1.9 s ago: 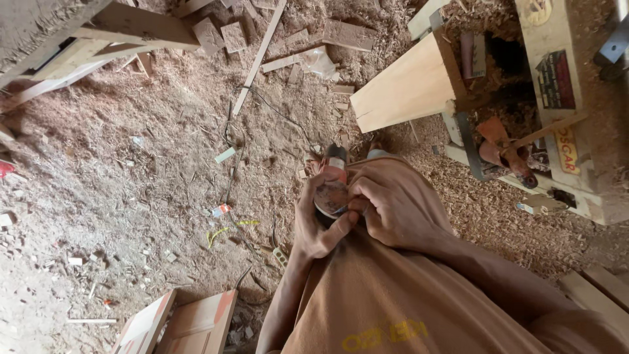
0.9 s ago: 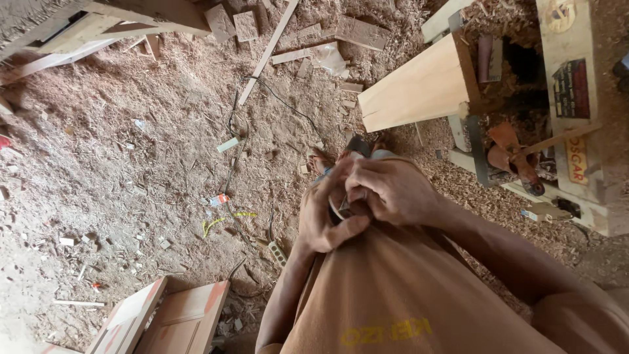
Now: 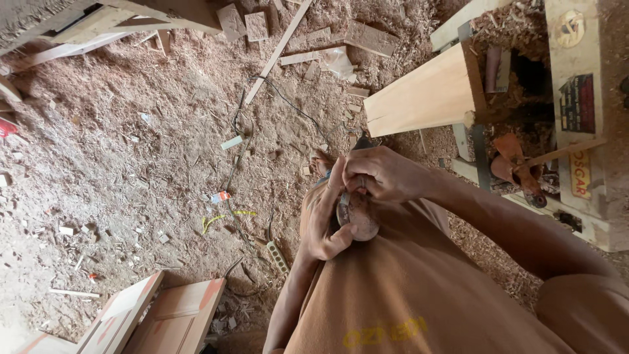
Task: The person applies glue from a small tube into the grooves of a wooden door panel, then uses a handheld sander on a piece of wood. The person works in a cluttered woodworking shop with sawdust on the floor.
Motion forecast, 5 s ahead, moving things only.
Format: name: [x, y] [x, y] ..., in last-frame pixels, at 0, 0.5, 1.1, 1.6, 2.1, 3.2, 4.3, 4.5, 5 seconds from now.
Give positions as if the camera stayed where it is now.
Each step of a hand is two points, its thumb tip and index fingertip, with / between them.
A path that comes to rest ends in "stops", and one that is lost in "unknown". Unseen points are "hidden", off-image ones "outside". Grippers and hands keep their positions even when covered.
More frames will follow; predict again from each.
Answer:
red angle grinder sander: [354, 187] [351, 170] [342, 177] [318, 218] [260, 209] [284, 205] [310, 225] [314, 223] [318, 195]
worn round sanding disc: [362, 221] [362, 226] [339, 230] [283, 281] [253, 245] [276, 220] [299, 212] [303, 209] [310, 203]
left hand: [352, 223]/[336, 157] [348, 225]/[351, 166] [331, 213]/[333, 172] [274, 266]/[298, 233] [216, 231]/[242, 193] [258, 203]/[279, 203] [278, 193]/[296, 195] [283, 190]/[301, 192] [290, 187]/[307, 189]
right hand: [357, 184]/[353, 181] [380, 180]/[363, 185] [333, 213]/[333, 214] [335, 246]/[344, 260] [302, 209]/[308, 187] [296, 230]/[286, 220] [321, 223]/[317, 214] [324, 220]/[318, 214] [326, 209]/[328, 204]

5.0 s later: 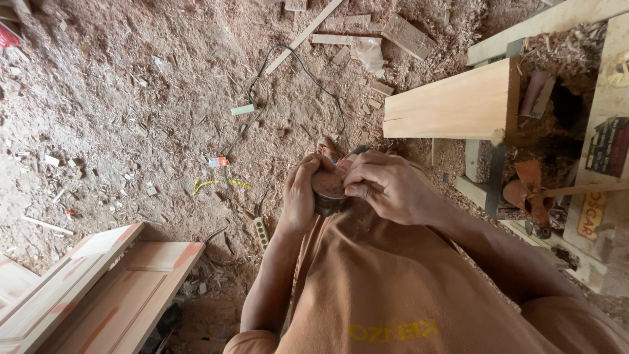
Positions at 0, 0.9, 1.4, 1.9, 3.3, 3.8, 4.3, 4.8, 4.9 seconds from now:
red angle grinder sander: [338, 177] [334, 170] [333, 164] [329, 159] [322, 154] [311, 158] [301, 150] stops
worn round sanding disc: [329, 183] [326, 187] [335, 184] [338, 176] [318, 169] [320, 163] [314, 143] [305, 117] [307, 111]
left hand: [312, 163]/[329, 169] [308, 168]/[328, 175] [315, 174]/[331, 178] [319, 165]/[335, 166] [322, 191]/[314, 140] [316, 177]/[315, 150] [304, 161]/[304, 133] [308, 161]/[298, 132] [311, 153]/[303, 132]
right hand: [346, 192]/[348, 188] [338, 202]/[339, 191] [343, 182]/[345, 178] [342, 171]/[345, 170] [321, 171]/[319, 165] [324, 152]/[323, 154] [310, 136]/[313, 137] [295, 106]/[309, 129] [300, 106]/[310, 116]

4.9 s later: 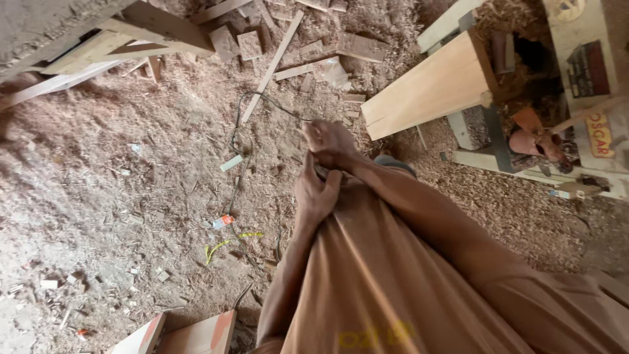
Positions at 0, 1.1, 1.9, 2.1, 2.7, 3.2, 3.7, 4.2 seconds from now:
red angle grinder sander: [322, 174] [350, 174] [409, 159] [421, 151] [442, 112] [454, 117] [422, 81] [309, 47]
left hand: [334, 169]/[318, 154] [326, 200]/[319, 153] [382, 166]/[377, 151] [393, 162]/[392, 154] [465, 134]/[424, 97] [435, 118]/[409, 104] [437, 110]/[402, 99] [336, 94]/[310, 88]
right hand: [304, 132]/[315, 138] [391, 117]/[387, 109] [392, 154]/[393, 149] [405, 154]/[408, 147] [423, 141]/[433, 101] [446, 121]/[448, 83] [430, 73]/[404, 58] [292, 7]/[300, 7]

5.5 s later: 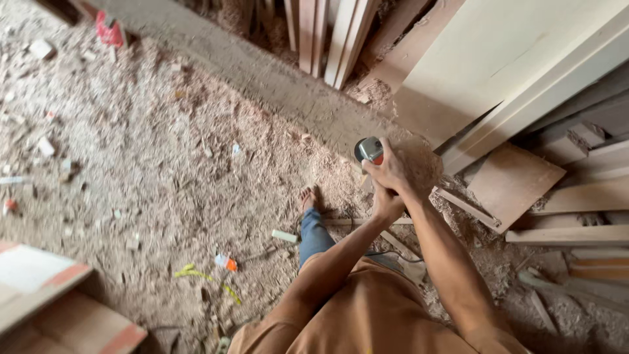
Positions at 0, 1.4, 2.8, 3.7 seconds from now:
red angle grinder sander: [383, 172] [390, 175] [402, 175] [370, 158]
left hand: [410, 192]/[383, 172] [409, 207]/[408, 193] [384, 222]/[395, 211] [390, 180]/[394, 173]
right hand: [364, 165]/[378, 138] [375, 161]/[399, 147] [394, 142]/[417, 142] [351, 127]/[366, 124]

